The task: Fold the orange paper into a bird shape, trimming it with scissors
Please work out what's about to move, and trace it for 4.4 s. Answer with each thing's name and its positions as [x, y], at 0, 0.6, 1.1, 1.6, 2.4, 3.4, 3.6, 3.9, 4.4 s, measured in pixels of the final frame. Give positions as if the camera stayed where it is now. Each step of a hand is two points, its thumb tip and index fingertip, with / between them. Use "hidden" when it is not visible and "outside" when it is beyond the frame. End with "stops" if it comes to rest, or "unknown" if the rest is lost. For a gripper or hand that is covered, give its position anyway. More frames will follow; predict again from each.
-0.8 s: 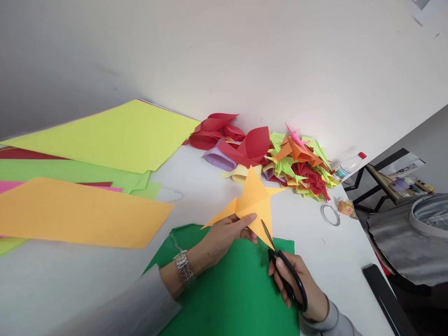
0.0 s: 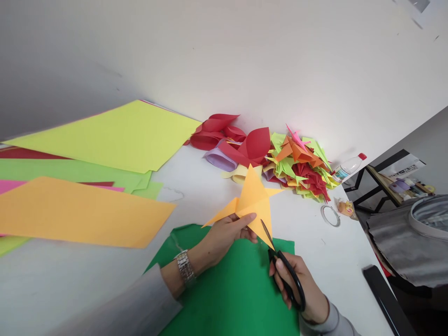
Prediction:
folded orange paper bird: [253, 203] [253, 202] [252, 202] [251, 202] [251, 201] [251, 200] [251, 200] [251, 200] [246, 197]
right hand: [275, 259]/[270, 276] [274, 259]/[270, 276] [275, 259]/[270, 276] [274, 258]/[268, 275] [273, 262]/[269, 278] [273, 262]/[275, 280] stops

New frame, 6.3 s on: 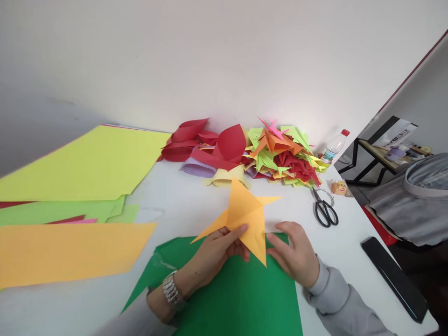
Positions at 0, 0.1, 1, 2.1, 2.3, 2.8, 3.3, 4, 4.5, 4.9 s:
folded orange paper bird: [245, 214] [249, 217] [262, 241] [255, 221] [257, 232] [262, 244] [264, 248] [266, 251] [266, 249] [266, 245]
left hand: [252, 227]/[251, 244] [256, 232]/[254, 247] [248, 247]/[262, 243] [255, 230]/[253, 224] [261, 238]/[259, 235] [243, 231]/[243, 224] [252, 253]/[251, 261] [253, 267]/[257, 261] [249, 264]/[259, 268] [258, 246]/[254, 255]
right hand: [272, 247]/[266, 235] [269, 249]/[261, 243] [284, 244]/[278, 241] [294, 242]/[290, 224] [284, 246]/[265, 228] [287, 244]/[265, 246] [285, 245]/[267, 251] [291, 248]/[268, 253] [275, 258]/[265, 260] [273, 260]/[264, 264]

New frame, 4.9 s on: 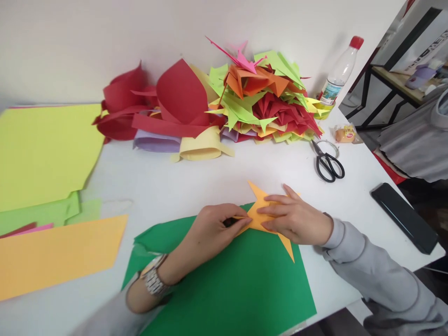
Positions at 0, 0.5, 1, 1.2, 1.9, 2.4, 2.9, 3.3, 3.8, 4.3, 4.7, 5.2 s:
left hand: [249, 218]/[248, 226] [249, 217]/[247, 222] [248, 215]/[246, 220] [254, 222]/[251, 210] [256, 223]/[257, 226] [253, 219]/[254, 221] [254, 220]/[248, 228] [253, 219]/[249, 228] [252, 220]/[244, 230] [253, 220]/[247, 229] stops
right hand: [270, 227]/[263, 230] [272, 226]/[261, 228] [275, 226]/[262, 229] [275, 227]/[264, 231] [277, 228]/[274, 234] [279, 228]/[268, 231] [278, 228]/[267, 236] [277, 228]/[266, 236] [275, 229]/[265, 236] [284, 226]/[268, 237] [287, 235]/[277, 239] [288, 234]/[281, 240]

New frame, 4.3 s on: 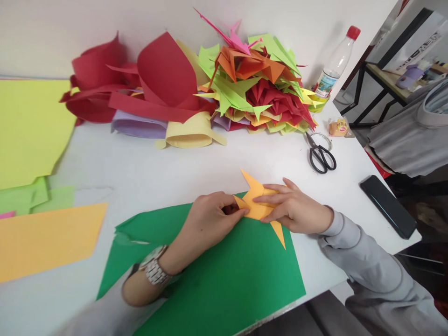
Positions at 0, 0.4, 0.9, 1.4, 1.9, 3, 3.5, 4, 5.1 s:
left hand: [244, 209]/[238, 218] [244, 208]/[242, 214] [244, 209]/[241, 216] [244, 209]/[237, 219] [243, 207]/[233, 220] [242, 206]/[232, 218] [232, 199]/[227, 179] [255, 232]/[252, 217] [252, 229]/[249, 214]
right hand: [276, 215]/[260, 225] [279, 224]/[269, 227] [280, 222]/[273, 228] [270, 219]/[277, 219] [272, 218]/[270, 218] [263, 217]/[266, 213] [266, 217]/[251, 214] [262, 217]/[253, 216] [268, 230]/[270, 237]

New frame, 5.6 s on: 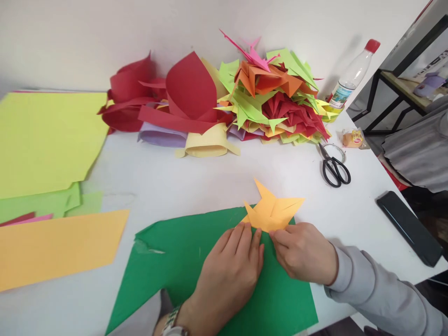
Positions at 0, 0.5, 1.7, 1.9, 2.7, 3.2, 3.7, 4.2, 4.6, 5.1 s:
folded orange paper bird: [270, 213] [268, 212] [262, 208] [260, 209] [260, 211] [264, 217] [261, 218] [263, 216] stops
left hand: [261, 244]/[258, 233] [266, 251]/[269, 235] [237, 211]/[235, 212] [239, 213]/[234, 205] [248, 243]/[260, 239] [244, 245]/[255, 241] [241, 242]/[245, 251] [245, 241]/[253, 243] [246, 232]/[251, 238] [249, 225]/[247, 205]
right hand: [275, 244]/[279, 250] [272, 245]/[276, 247] [280, 231]/[271, 227] [279, 226]/[271, 219] [280, 231]/[271, 230] [274, 220]/[271, 217] [280, 230]/[262, 234] [270, 231]/[267, 232] [270, 232]/[269, 231] [271, 230]/[265, 235]

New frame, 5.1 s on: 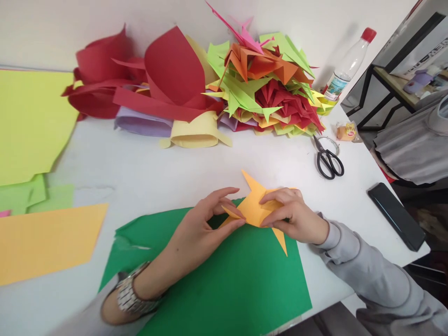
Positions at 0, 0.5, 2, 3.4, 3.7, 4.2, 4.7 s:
left hand: [243, 217]/[240, 198] [239, 217]/[238, 201] [238, 215]/[241, 202] [261, 250]/[257, 227] [260, 252]/[256, 229] [261, 250]/[263, 226] [262, 248]/[257, 225]

